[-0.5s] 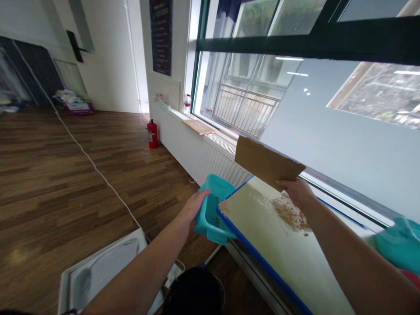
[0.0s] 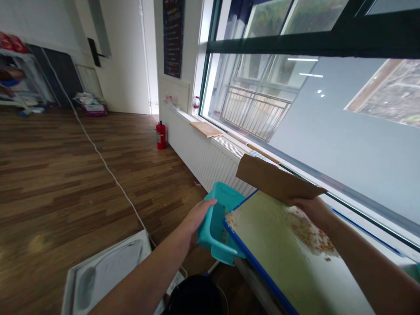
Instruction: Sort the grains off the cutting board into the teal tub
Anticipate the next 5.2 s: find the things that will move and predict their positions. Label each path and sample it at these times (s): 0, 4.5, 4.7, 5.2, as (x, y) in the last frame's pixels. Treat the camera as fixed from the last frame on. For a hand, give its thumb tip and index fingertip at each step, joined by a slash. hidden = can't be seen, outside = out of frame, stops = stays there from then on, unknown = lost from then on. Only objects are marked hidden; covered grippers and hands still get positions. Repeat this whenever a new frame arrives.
teal plastic tub: (220, 222) (216, 227) (217, 229) (219, 231)
brown cardboard piece: hidden (279, 215) (276, 216) (287, 211)
left hand: (216, 200)/(219, 203) (212, 206)/(210, 209) (212, 206)/(212, 209) (212, 207)/(221, 214)

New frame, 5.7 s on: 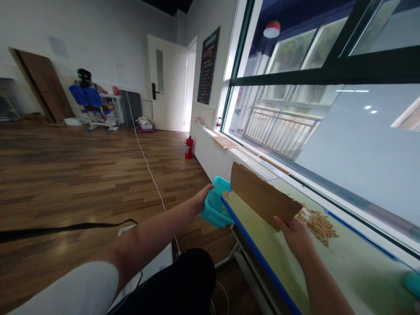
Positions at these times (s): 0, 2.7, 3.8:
teal plastic tub: (217, 203) (220, 210) (220, 211)
brown cardboard piece: (262, 197) (301, 227) (257, 201)
left hand: (215, 187)/(221, 193) (211, 202)/(212, 199) (213, 201)/(210, 199)
right hand: (276, 217)/(276, 224) (296, 246)/(304, 266) (252, 218)/(256, 237)

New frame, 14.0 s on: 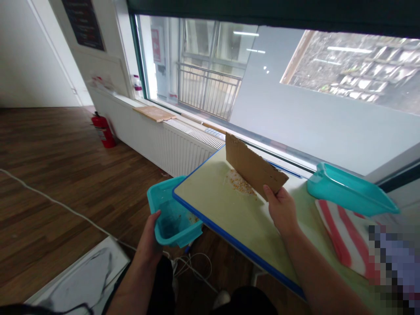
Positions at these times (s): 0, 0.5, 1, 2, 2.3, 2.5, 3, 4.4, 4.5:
teal plastic tub: (173, 214) (173, 213) (174, 214) (176, 215) (178, 218) (181, 224) (190, 237) (187, 236) (187, 233)
brown cardboard piece: (253, 167) (253, 168) (249, 169) (213, 149) (213, 156) (216, 168) hidden (236, 217) (237, 214)
pile of grains: (240, 182) (240, 182) (238, 186) (257, 180) stops
left hand: (162, 212)/(169, 207) (163, 212)/(169, 208) (162, 212)/(168, 209) (162, 211)/(165, 205) (164, 214)/(166, 209) (166, 219)/(163, 212) (175, 234)/(164, 228) (175, 237)/(159, 235) (173, 235)/(158, 233)
right hand: (265, 185)/(263, 188) (264, 184)/(262, 185) (260, 185)/(260, 186) (228, 151)/(227, 148) (228, 155)/(226, 150) (230, 158)/(230, 156) unknown

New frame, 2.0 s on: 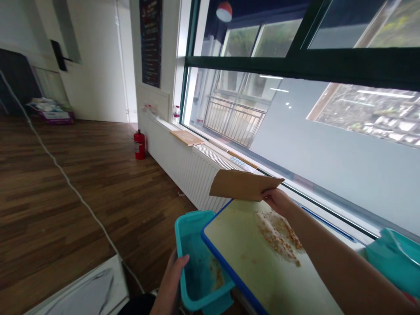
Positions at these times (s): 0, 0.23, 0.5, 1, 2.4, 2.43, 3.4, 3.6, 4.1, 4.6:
teal plastic tub: (201, 261) (202, 265) (206, 275) (216, 301) (212, 295) (212, 292) (216, 289) (214, 282) (208, 275) (210, 277)
brown cardboard piece: (244, 186) (244, 194) (248, 208) hidden (297, 305) (298, 300) (274, 226) (271, 216) (255, 214) (281, 205)
left hand: (188, 253)/(189, 243) (189, 257)/(189, 247) (193, 266)/(186, 251) (201, 292)/(186, 274) (200, 296)/(179, 282) (198, 292)/(177, 279) (204, 289)/(181, 276) (201, 278)/(181, 267) (197, 270)/(180, 259) (198, 272)/(181, 261)
right hand: (262, 191)/(260, 187) (262, 196)/(260, 190) (265, 201)/(266, 199) unknown

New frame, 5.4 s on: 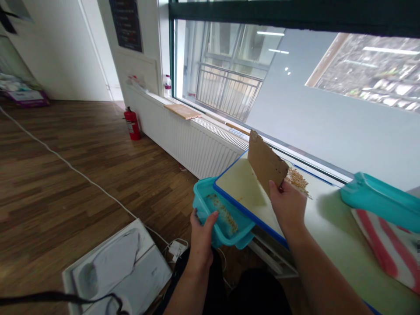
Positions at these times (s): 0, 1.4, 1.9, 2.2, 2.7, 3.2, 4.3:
teal plastic tub: (222, 214) (214, 207) (218, 210) (219, 212) (218, 212) (218, 212) (223, 216)
brown cardboard piece: (265, 164) (252, 192) (270, 197) (267, 213) (295, 181) (285, 180) (274, 180)
pile of grains: (296, 180) (296, 180) (296, 180) (296, 180) (296, 180) (296, 180) (284, 188)
left hand: (213, 209)/(196, 207) (203, 201)/(192, 199) (208, 207)/(194, 203) (209, 208)/(195, 205) (208, 208)/(196, 205) (208, 207)/(198, 204) (215, 213)/(198, 210)
right hand: (272, 183)/(272, 188) (272, 215)/(271, 215) (286, 228)/(289, 240) (286, 250)/(285, 260) (308, 207)/(309, 217) (300, 204)/(299, 210) (280, 207)/(279, 215)

